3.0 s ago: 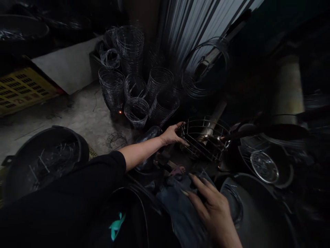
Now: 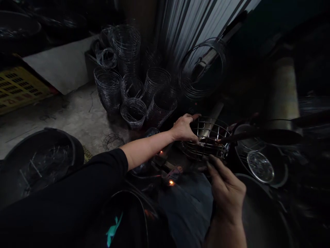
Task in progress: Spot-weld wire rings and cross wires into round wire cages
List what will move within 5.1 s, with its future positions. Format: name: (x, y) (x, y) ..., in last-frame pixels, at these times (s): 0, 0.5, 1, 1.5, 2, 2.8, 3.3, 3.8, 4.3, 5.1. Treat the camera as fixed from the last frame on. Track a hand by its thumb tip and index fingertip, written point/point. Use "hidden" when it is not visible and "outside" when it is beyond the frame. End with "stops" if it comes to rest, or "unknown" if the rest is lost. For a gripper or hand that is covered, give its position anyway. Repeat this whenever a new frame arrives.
round wire cage: (209, 141) (203, 144) (189, 163) (201, 157) (208, 150) (210, 145) (209, 143) (197, 154) (198, 163) (210, 150)
left hand: (199, 144)/(201, 115) (185, 150)/(184, 127) (178, 169)/(186, 138) (186, 162)/(194, 134) (195, 155)/(197, 127) (197, 148)/(200, 120) (199, 145)/(197, 115) (184, 160)/(188, 127) (189, 174)/(196, 139) (201, 159)/(206, 128)
right hand: (208, 166)/(211, 157) (188, 192)/(187, 180) (189, 178)/(187, 166) (203, 173)/(197, 165) (208, 162)/(203, 156) (224, 157)/(230, 150) (187, 177)/(190, 165) (192, 193)/(185, 183) (197, 177)/(190, 166) (209, 161)/(203, 155)

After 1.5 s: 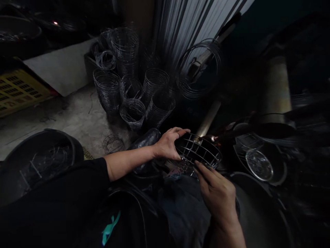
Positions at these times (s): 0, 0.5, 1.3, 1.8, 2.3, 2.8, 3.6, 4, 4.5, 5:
round wire cage: (197, 154) (205, 147) (207, 142) (206, 141) (194, 152) (195, 160) (207, 147) (208, 146) (208, 140) (201, 140)
left hand: (184, 160)/(191, 132) (192, 153)/(194, 126) (194, 146)/(196, 119) (197, 143)/(194, 114) (182, 158)/(185, 126) (186, 171)/(193, 137) (198, 156)/(202, 126) (201, 152)/(204, 123) (206, 143)/(206, 115) (184, 146)/(181, 122)
right hand: (200, 170)/(194, 163) (205, 159)/(200, 153) (220, 153)/(225, 146) (185, 175)/(187, 163) (188, 189)/(182, 179) (194, 174)/(188, 164) (205, 158)/(200, 152) (207, 152)/(203, 147) unknown

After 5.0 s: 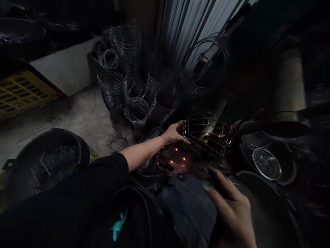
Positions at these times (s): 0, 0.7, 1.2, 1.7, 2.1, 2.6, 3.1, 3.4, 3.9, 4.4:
round wire cage: (206, 138) (197, 158) (211, 147) (213, 145) (213, 138) (207, 138) (196, 162) (202, 159) (211, 151) (214, 145)
left hand: (190, 145)/(185, 121) (186, 165)/(191, 134) (196, 155)/(201, 126) (199, 149)/(203, 122) (201, 142)/(204, 115) (191, 146)/(187, 121) (185, 172)/(196, 140) (194, 171)/(200, 138) (200, 161)/(209, 130) (203, 152)/(212, 124)
right hand: (205, 185)/(208, 170) (197, 173)/(192, 163) (209, 160)/(203, 154) (212, 151)/(208, 146) (227, 156)/(233, 146) (195, 180)/(198, 167) (191, 174)/(186, 171) (199, 173)/(194, 165) (208, 163)/(204, 158) (212, 153)/(208, 149)

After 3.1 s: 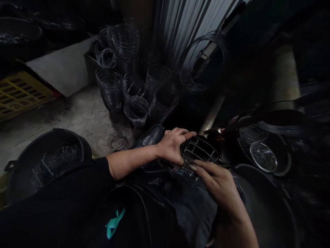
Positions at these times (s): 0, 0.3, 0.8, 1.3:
round wire cage: (199, 154) (203, 152) (212, 144) (215, 138)
left hand: (188, 165)/(197, 134) (196, 164)/(201, 133) (202, 153)/(209, 124) (205, 146)/(212, 119)
right hand: (194, 166)/(189, 163) (201, 165)/(196, 158) (209, 155)/(205, 151) (213, 146)/(209, 142)

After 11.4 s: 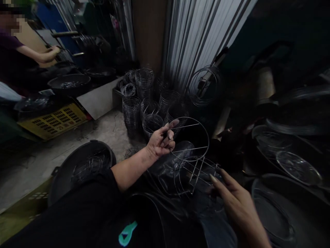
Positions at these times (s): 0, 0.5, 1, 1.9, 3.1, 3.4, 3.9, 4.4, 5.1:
round wire cage: (199, 178) (206, 184) (205, 185) (202, 185) (205, 182) (205, 185) (205, 184) (205, 184) (199, 178)
wire ring with two cross wires: (188, 139) (210, 179) (206, 181) (204, 182) (207, 180) (207, 182) (207, 182) (206, 182) (200, 177)
plain wire ring: (198, 180) (205, 187) (204, 187) hidden hidden hidden hidden hidden hidden
plain wire ring: hidden hidden hidden hidden (208, 172) (207, 184) (206, 183) (206, 183) (200, 178)
left hand: (170, 126)/(179, 122) (192, 160)/(197, 141) (193, 163)/(197, 147) (200, 107)/(210, 86) (189, 151)/(193, 146) (193, 160)/(198, 153) (192, 165)/(200, 151) (180, 179)/(197, 155) (203, 165)/(201, 162)
right hand: (209, 175)/(211, 169) (235, 189)/(239, 181) (232, 188)/(232, 182) (237, 195)/(239, 194) (235, 188)/(241, 181) (236, 200)/(240, 193) (230, 208)/(228, 195) (215, 213)/(225, 194) (222, 213)/(234, 196)

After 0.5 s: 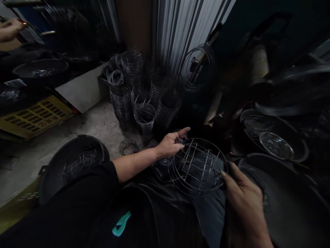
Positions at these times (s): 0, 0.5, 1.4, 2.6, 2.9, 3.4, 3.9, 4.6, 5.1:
round wire cage: (197, 168) (196, 169) (194, 169) (196, 167) (197, 169) (196, 168) (196, 168) (191, 163) (194, 167)
wire ring with two cross wires: (201, 163) (197, 165) (196, 166) (198, 164) (198, 166) (198, 166) (198, 166) (192, 163) (195, 165)
plain wire ring: hidden hidden hidden (199, 157) (198, 168) (197, 167) (197, 167) (192, 163) (195, 166)
left hand: (184, 147)/(189, 128) (184, 150)/(189, 134) (191, 92)/(201, 68) (181, 138)/(185, 133) (185, 147)/(189, 140) (184, 151)/(191, 137) (173, 166)/(188, 142) (194, 151)/(193, 148) (196, 156)/(200, 146)
right hand: (223, 170)/(227, 162) (220, 170)/(221, 164) (225, 175)/(226, 173) (224, 170)/(229, 162) (224, 179)/(227, 173) (219, 187)/(217, 176) (205, 192)/(214, 175) (211, 192)/(222, 176) outside

